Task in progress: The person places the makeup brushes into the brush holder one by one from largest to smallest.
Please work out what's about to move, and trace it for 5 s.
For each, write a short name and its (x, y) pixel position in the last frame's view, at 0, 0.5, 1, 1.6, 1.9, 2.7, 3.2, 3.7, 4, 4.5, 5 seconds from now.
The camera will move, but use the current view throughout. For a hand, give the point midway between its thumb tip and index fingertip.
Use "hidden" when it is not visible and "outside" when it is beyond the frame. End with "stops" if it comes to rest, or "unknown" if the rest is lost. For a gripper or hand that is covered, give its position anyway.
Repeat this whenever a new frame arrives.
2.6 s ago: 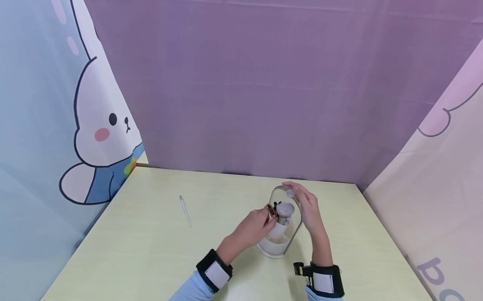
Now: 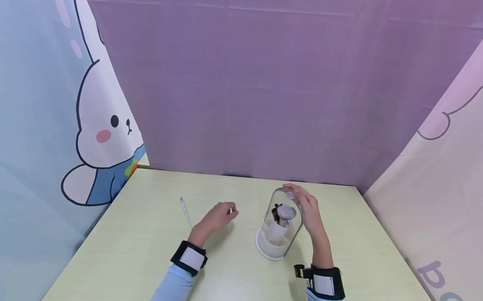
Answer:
slim white makeup brush with pale tip: (186, 212) (186, 212) (186, 212) (186, 215) (183, 216) (193, 207) (203, 207) (219, 199) (232, 198) (251, 202) (267, 205)
left hand: (235, 215) (203, 209) (179, 209) (180, 207) (180, 207) (191, 201) (201, 199) (218, 195) (230, 195) (250, 199) (263, 203)

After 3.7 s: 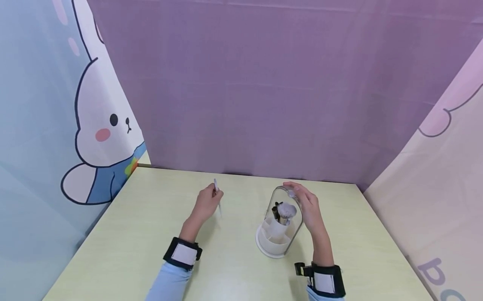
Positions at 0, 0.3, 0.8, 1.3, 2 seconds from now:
slim white makeup brush with pale tip: (218, 198) (231, 198) (250, 201) (266, 205) (274, 211)
left hand: (218, 194) (230, 194) (250, 197) (263, 201) (271, 209)

